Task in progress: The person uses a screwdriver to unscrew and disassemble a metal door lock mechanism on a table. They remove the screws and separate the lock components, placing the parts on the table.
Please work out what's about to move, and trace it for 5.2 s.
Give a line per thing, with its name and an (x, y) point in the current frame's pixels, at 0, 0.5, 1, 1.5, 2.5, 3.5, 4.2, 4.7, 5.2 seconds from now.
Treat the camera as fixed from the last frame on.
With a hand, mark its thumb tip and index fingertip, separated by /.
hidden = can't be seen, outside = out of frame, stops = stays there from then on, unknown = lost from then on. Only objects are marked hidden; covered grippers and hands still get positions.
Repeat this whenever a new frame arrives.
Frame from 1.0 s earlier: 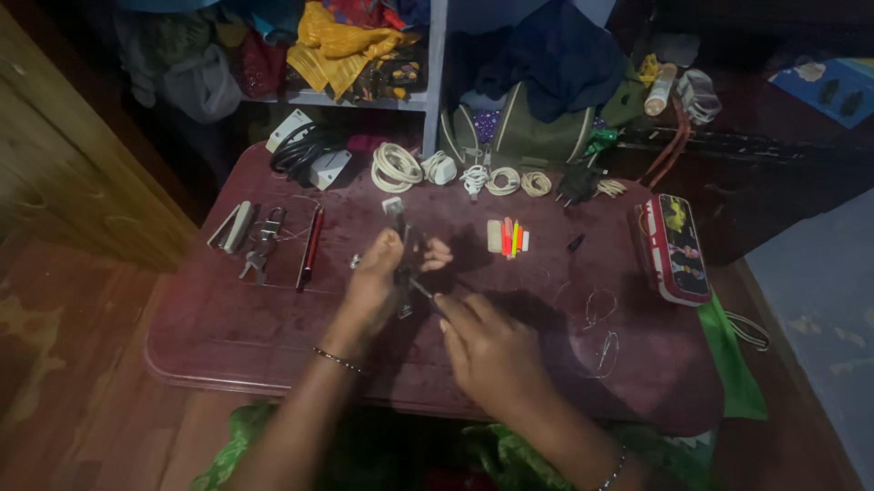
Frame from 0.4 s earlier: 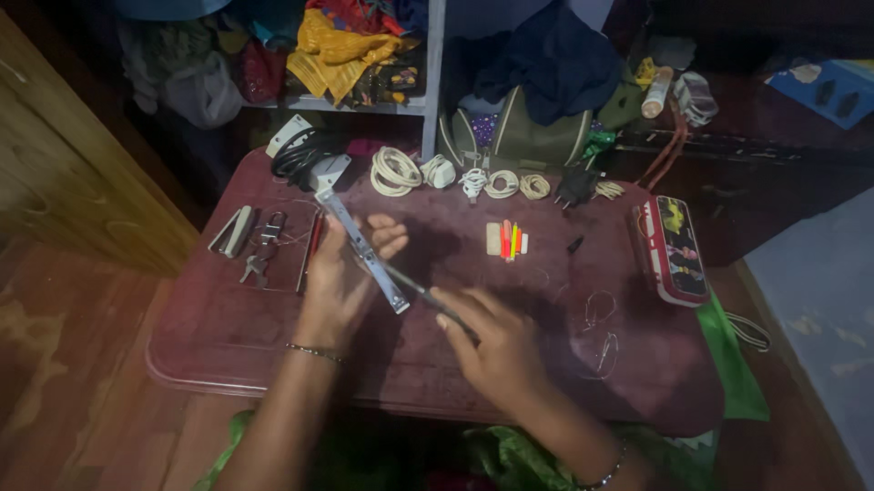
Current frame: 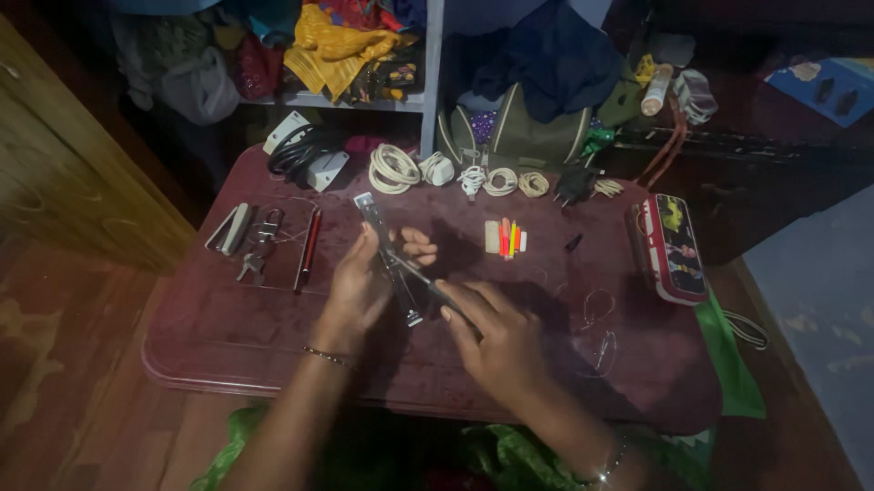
folding silver metal door latch: (389, 259) (389, 258) (397, 259) (392, 263) (355, 247) (399, 266) (404, 261) (357, 248) (375, 256)
black-handled screwdriver: (437, 289) (436, 291) (435, 289) (429, 289) (427, 310) (449, 284) (449, 277) (450, 268) (445, 287)
left hand: (365, 221)/(398, 234) (365, 220)/(405, 229) (380, 226)/(404, 231) (380, 233)/(401, 241) (316, 208)/(347, 216) (384, 231)/(407, 240) (387, 233)/(407, 242) (317, 218)/(346, 221) (337, 221)/(367, 222)
right hand: (446, 314)/(441, 282) (446, 314)/(441, 284) (447, 317)/(442, 287) (432, 317)/(426, 282) (434, 325)/(426, 298) (456, 300)/(454, 270) (459, 296)/(456, 264) (459, 291)/(468, 272) (428, 305)/(428, 299)

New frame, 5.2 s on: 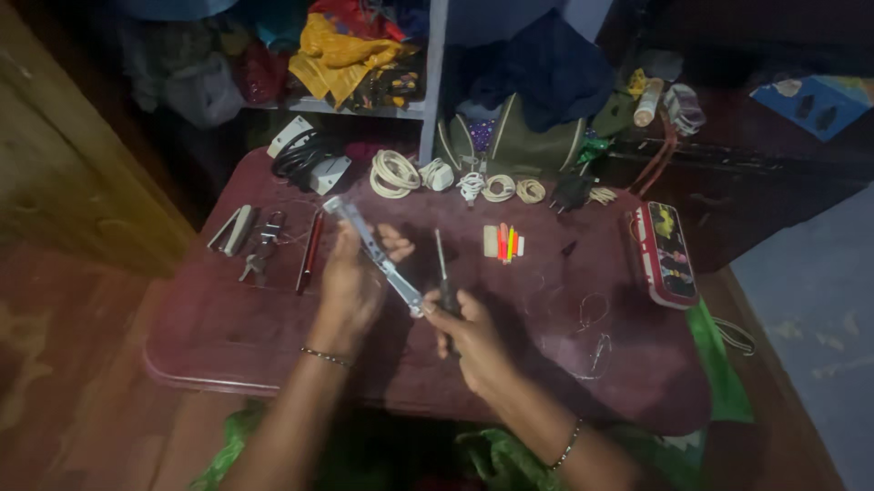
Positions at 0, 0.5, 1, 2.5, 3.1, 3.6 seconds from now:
folding silver metal door latch: (378, 259) (439, 282) (456, 282) (455, 282) (433, 272) (427, 270)
black-handled screwdriver: (447, 291) (494, 254) (490, 255) (483, 276) (461, 266) (450, 270)
left hand: (343, 224)/(371, 226) (430, 266)/(447, 275) (447, 289)/(460, 275) (427, 278)/(441, 238) (447, 282)/(445, 273) (439, 280)/(440, 263)
right hand: (430, 308)/(429, 302) (479, 265)/(472, 266) (473, 267)/(474, 249) (473, 271)/(467, 277) (435, 303)/(451, 274) (430, 298)/(448, 272)

